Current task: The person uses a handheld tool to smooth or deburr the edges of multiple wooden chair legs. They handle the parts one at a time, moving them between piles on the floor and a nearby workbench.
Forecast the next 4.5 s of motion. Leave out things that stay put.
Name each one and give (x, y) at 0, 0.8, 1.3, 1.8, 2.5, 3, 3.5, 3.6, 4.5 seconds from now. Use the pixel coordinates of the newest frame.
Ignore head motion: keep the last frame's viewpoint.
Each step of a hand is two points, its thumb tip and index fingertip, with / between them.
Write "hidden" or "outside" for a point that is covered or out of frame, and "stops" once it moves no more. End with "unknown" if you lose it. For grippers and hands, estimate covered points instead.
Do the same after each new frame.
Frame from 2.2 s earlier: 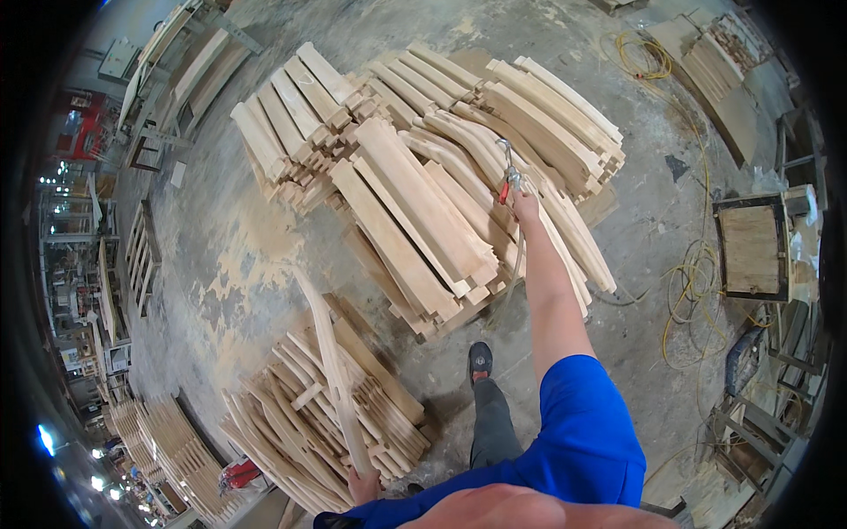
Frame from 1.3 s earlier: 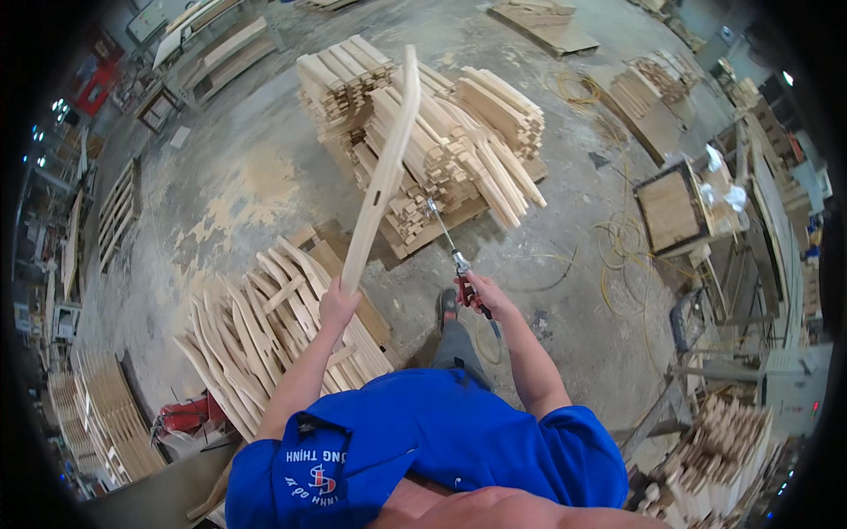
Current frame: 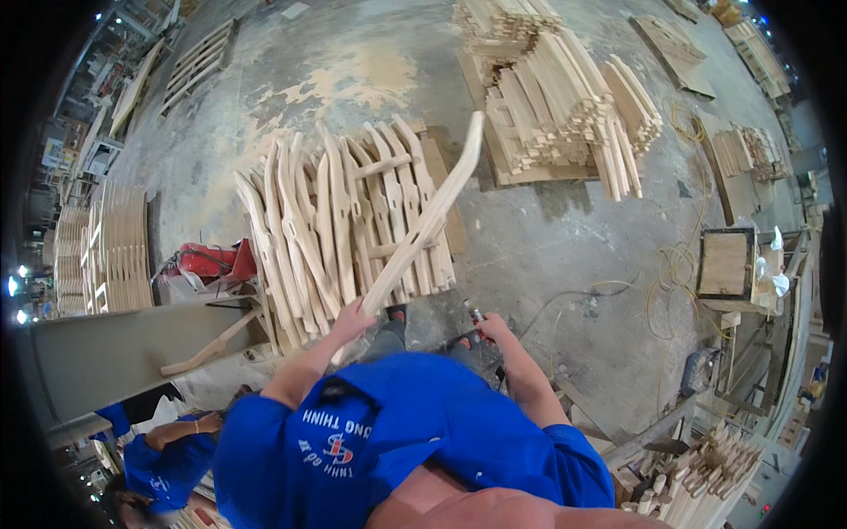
air blow gun with red handle: (478, 319) (398, 222) stops
long curved wooden chair leg: (420, 235) (381, 184) (610, 489) outside outside outside hidden hidden hidden
left hand: (376, 320)/(371, 304) (330, 292)/(328, 276) (478, 444)/(504, 433) outside outside outside outside outside outside
right hand: (476, 325)/(476, 326) (408, 290)/(409, 289) (459, 385)/(463, 379) (465, 436)/(467, 430) outside outside outside outside outside

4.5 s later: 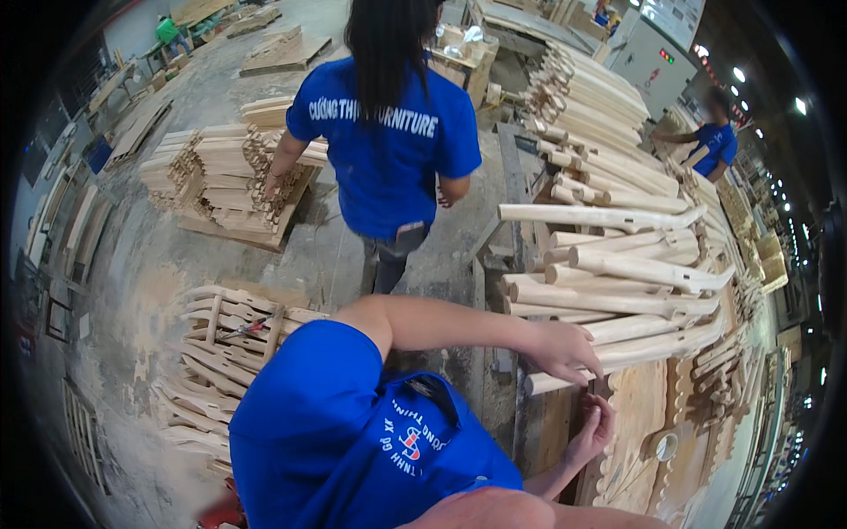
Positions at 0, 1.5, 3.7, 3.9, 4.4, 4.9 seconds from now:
left hand: (580, 388)/(593, 380) (393, 123)/(395, 123) (262, 60)/(261, 65) (252, 50)/(251, 53) (256, 48)/(255, 51) (256, 44)/(255, 46)
right hand: (597, 408)/(596, 398) (447, 226)/(446, 229) (314, 51)/(315, 54) (317, 52)/(320, 54) (286, 32)/(287, 35) (284, 44)/(286, 47)

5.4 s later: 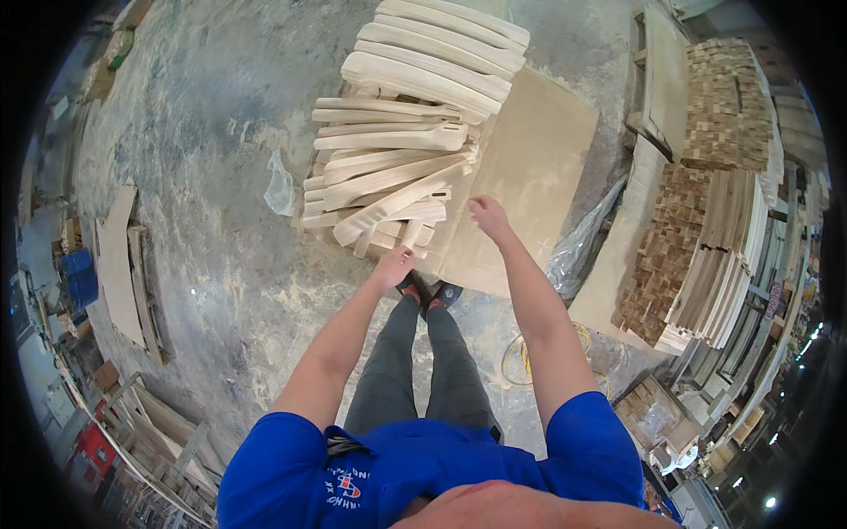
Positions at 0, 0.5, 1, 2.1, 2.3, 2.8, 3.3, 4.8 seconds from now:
bundle of short slotted wooden pieces: (392, 132) (392, 132) (415, 135) (363, 199) (374, 247) (403, 217) stops
left hand: (427, 256)/(423, 251) (382, 145)/(379, 128) (419, 120)/(408, 106) (352, 228)/(345, 198) (374, 273)/(363, 251) (406, 227)/(420, 232) (401, 223)/(411, 220) (416, 198)/(412, 178)
right hand: (479, 204)/(480, 205) (399, 218)/(392, 218) (410, 151)/(399, 150) (372, 210)/(382, 199) (384, 256)/(394, 234) (403, 203)/(407, 187) (385, 174)/(406, 172) (437, 244)/(428, 231)

